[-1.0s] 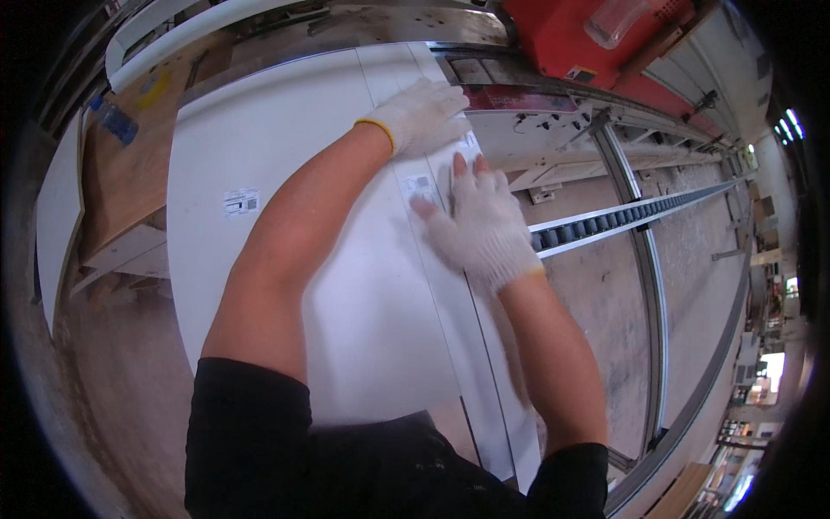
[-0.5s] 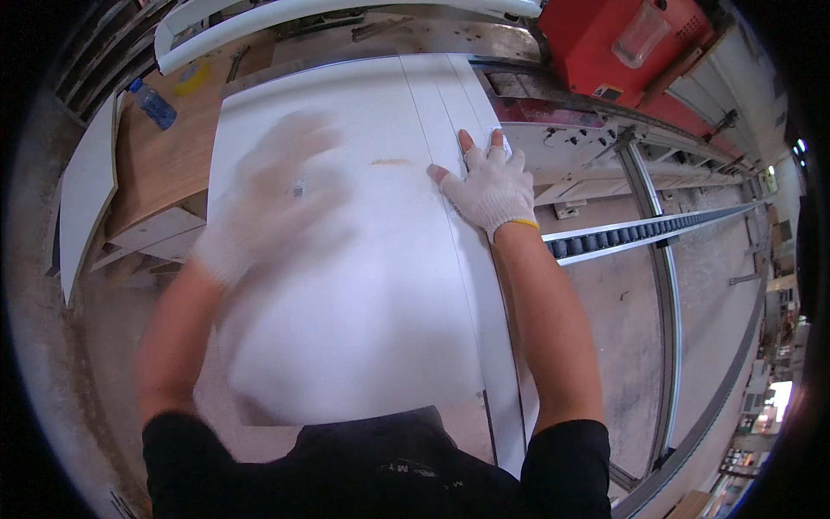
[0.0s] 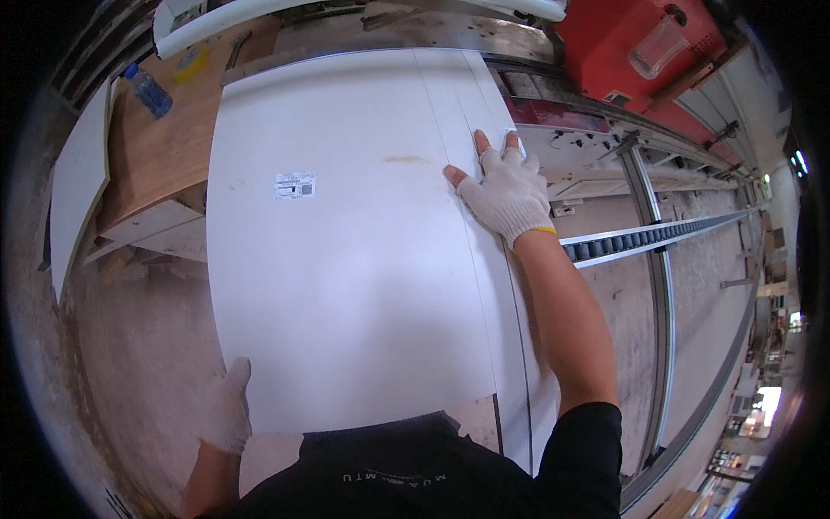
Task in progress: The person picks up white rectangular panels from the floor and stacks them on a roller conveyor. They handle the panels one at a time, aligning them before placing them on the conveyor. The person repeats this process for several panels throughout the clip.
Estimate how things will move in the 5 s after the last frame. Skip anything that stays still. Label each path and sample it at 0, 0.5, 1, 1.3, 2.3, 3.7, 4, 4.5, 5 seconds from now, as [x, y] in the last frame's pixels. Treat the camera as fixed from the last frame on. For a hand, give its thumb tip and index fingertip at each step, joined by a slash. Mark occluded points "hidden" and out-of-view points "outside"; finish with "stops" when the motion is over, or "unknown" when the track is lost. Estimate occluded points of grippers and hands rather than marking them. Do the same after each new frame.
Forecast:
large white panel: [348, 234] [350, 233] [356, 232] [357, 230] [367, 237] [388, 279] [415, 265] [445, 257] [482, 239]
long narrow white panel: [492, 256] [493, 252] [519, 246] [522, 252] [530, 261] [577, 266] [591, 249] [590, 231] hidden
long slim white panel: [527, 259] [530, 255] [553, 247] [555, 255] [566, 262] [603, 268] [610, 248] hidden hidden
left hand: [243, 361]/[240, 350] [246, 359]/[243, 344] [258, 357]/[266, 346] [263, 368]/[270, 357] [252, 364]/[258, 343] [268, 405]/[295, 392] [305, 386]/[325, 385] [346, 356]/[367, 368] [284, 453]/[302, 454]
right hand: [455, 171]/[488, 135] [501, 181]/[516, 147] [511, 165]/[535, 176] [518, 166]/[533, 186] [541, 157]/[546, 180] [588, 151]/[590, 168] [594, 150]/[601, 164] [605, 152]/[617, 166] [576, 283]/[605, 256]

